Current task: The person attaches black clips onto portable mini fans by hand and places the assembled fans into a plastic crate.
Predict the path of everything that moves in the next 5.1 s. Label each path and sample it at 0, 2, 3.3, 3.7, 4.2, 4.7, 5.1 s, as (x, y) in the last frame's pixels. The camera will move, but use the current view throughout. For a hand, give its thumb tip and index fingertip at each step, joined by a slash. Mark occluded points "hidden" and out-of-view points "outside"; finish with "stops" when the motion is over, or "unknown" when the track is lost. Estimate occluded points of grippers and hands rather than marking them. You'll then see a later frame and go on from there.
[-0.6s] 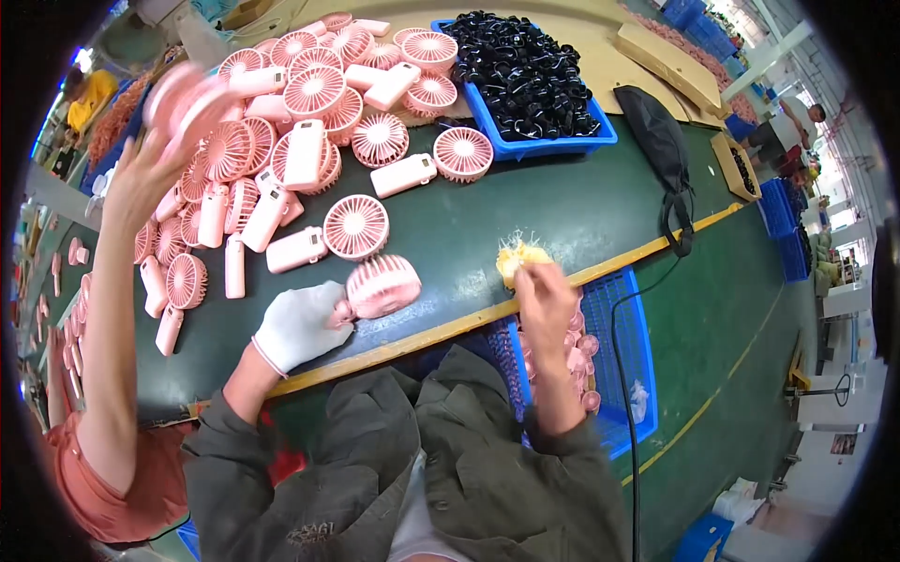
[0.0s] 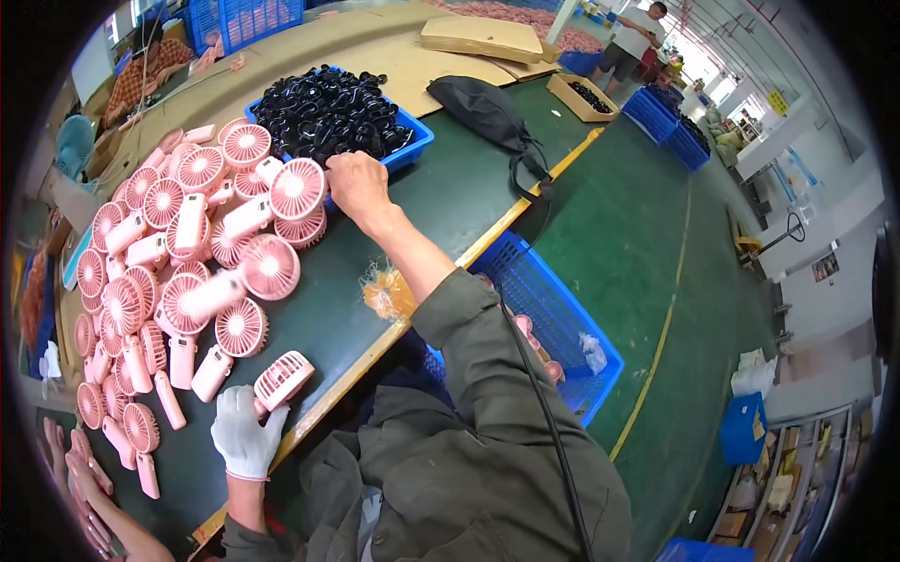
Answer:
pink mini fan: (274, 386) (277, 387) (502, 361) hidden hidden hidden hidden
pink mini fan: (247, 277) (247, 277) (309, 287) (341, 342) (275, 401) (289, 397) (292, 395)
black clip: hidden (295, 403) (492, 368) hidden hidden hidden hidden
left hand: (279, 409)/(254, 396) (270, 393)/(306, 405) (293, 294)/(287, 280) (335, 366)/(315, 347) (274, 418)/(257, 413) (298, 407)/(271, 408) (315, 411)/(288, 415)
right hand: (334, 173)/(337, 172) (299, 365)/(281, 388) (500, 355)/(490, 361) (430, 307)/(419, 319) (298, 135)/(316, 136) (332, 110)/(344, 89) (332, 291)/(333, 271)

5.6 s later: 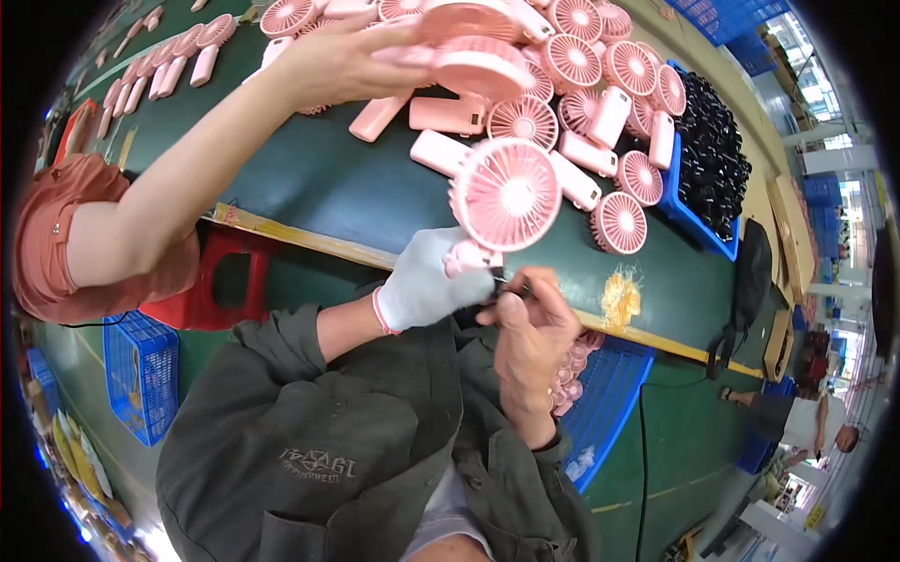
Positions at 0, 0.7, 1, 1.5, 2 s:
pink mini fan: (494, 221) (529, 260) (544, 273) (561, 306) (603, 375)
black clip: (506, 281) (519, 281) (516, 285) (530, 309) (581, 376)
left hand: (493, 278)/(490, 257) (519, 258)/(526, 271) (510, 246)/(525, 290) (520, 297)/(522, 304) (526, 329)/(545, 312)
right hand: (500, 296)/(513, 272) (552, 269)/(498, 254) (534, 273)/(518, 257) (527, 322)/(531, 287) (562, 378)/(580, 355)

